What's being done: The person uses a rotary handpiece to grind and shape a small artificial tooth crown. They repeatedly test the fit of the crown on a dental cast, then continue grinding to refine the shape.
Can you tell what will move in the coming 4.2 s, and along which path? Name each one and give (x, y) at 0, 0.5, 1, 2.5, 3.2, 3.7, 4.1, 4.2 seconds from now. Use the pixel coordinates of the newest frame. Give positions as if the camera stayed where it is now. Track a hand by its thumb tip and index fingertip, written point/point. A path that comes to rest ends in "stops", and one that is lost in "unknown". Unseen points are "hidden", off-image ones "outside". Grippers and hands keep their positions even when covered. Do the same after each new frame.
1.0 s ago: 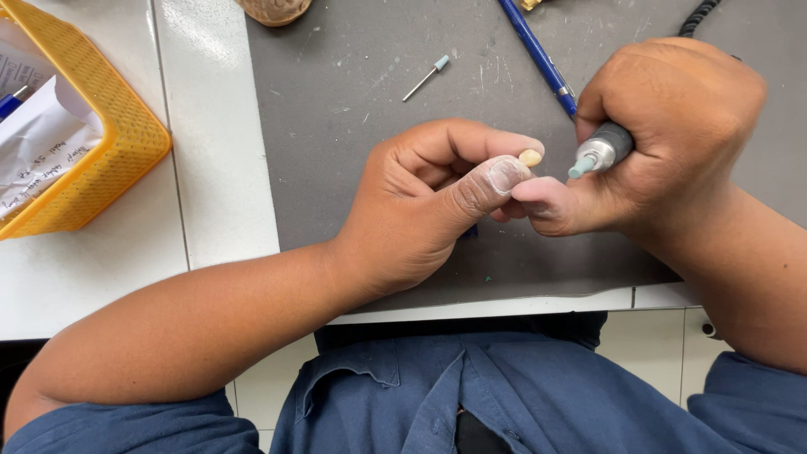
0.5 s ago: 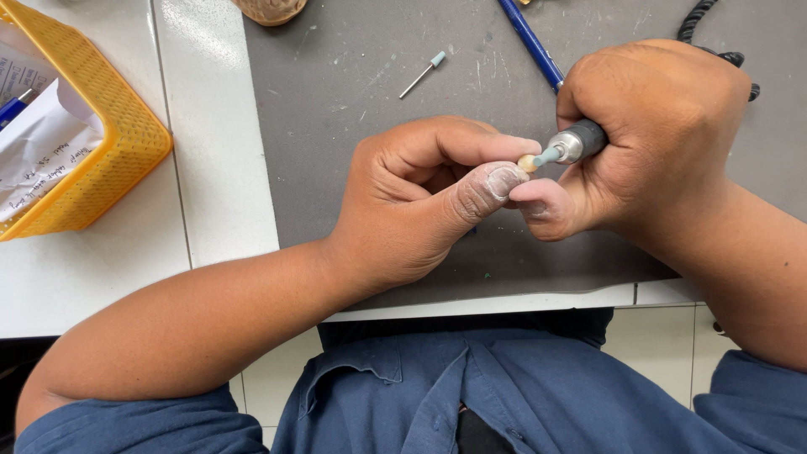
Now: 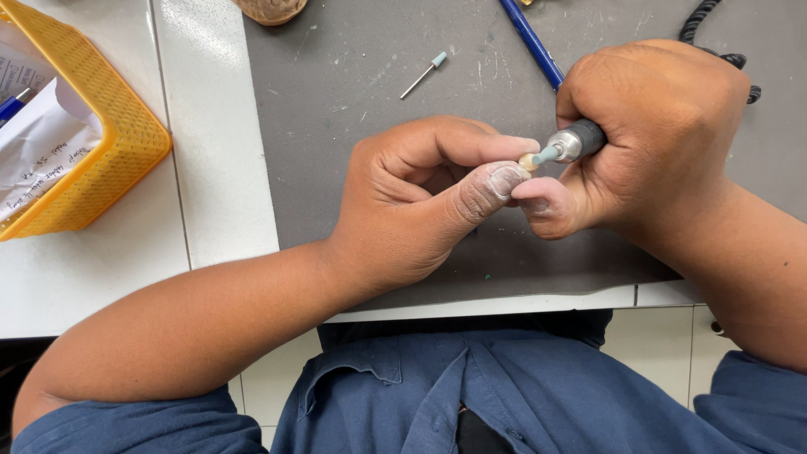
black rotary handpiece: (583, 139) (580, 136) (659, 57) (742, 135) stops
small ivory tooth crown: (528, 161) (525, 159) (512, 159) (507, 159) (532, 126) hidden hidden hidden
left hand: (504, 176)/(515, 170) (500, 173)/(512, 167) (485, 166)/(510, 171) (487, 179)/(485, 169) (495, 172)/(504, 137) unknown
right hand: (503, 190)/(594, 131) (502, 190)/(588, 127) (619, 52)/(637, 64) (543, 131)/(565, 88) (550, 128)/(549, 122) unknown

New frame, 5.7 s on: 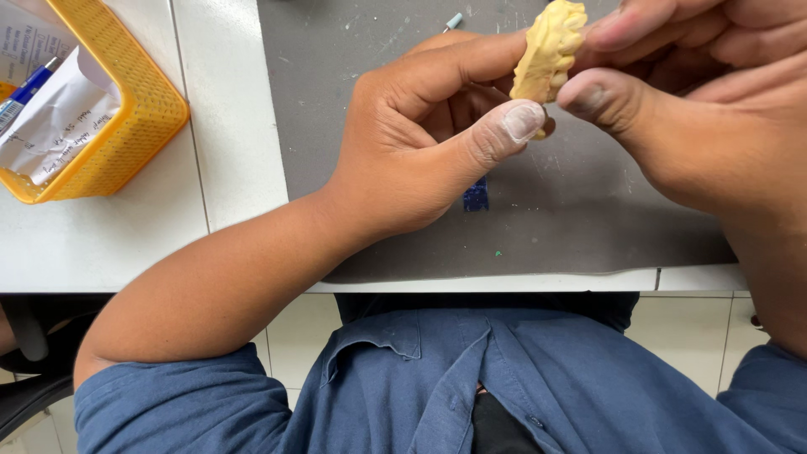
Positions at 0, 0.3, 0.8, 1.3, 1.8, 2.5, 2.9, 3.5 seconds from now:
small ivory tooth crown: hidden hidden (530, 123) (520, 156) (518, 172) (537, 133) (532, 152) (532, 167)
yellow dental cast: (547, 57) (557, 73) (526, 113) (511, 150) (509, 167) (526, 137) (522, 149) (520, 162)
left hand: (534, 120)/(545, 55) (523, 128)/(541, 76) (496, 124)/(533, 108) (488, 117)/(537, 131) (487, 118)/(544, 131) (517, 148)/(495, 111) (511, 161)/(491, 123) (513, 152)/(502, 114)
right hand: (577, 79)/(611, 42) (577, 82)/(605, 52) (553, 130)/(588, 46) (549, 176)/(583, 141) (545, 205)/(574, 155) (544, 167)/(593, 127) (539, 186)/(573, 162) (550, 207)/(575, 185)

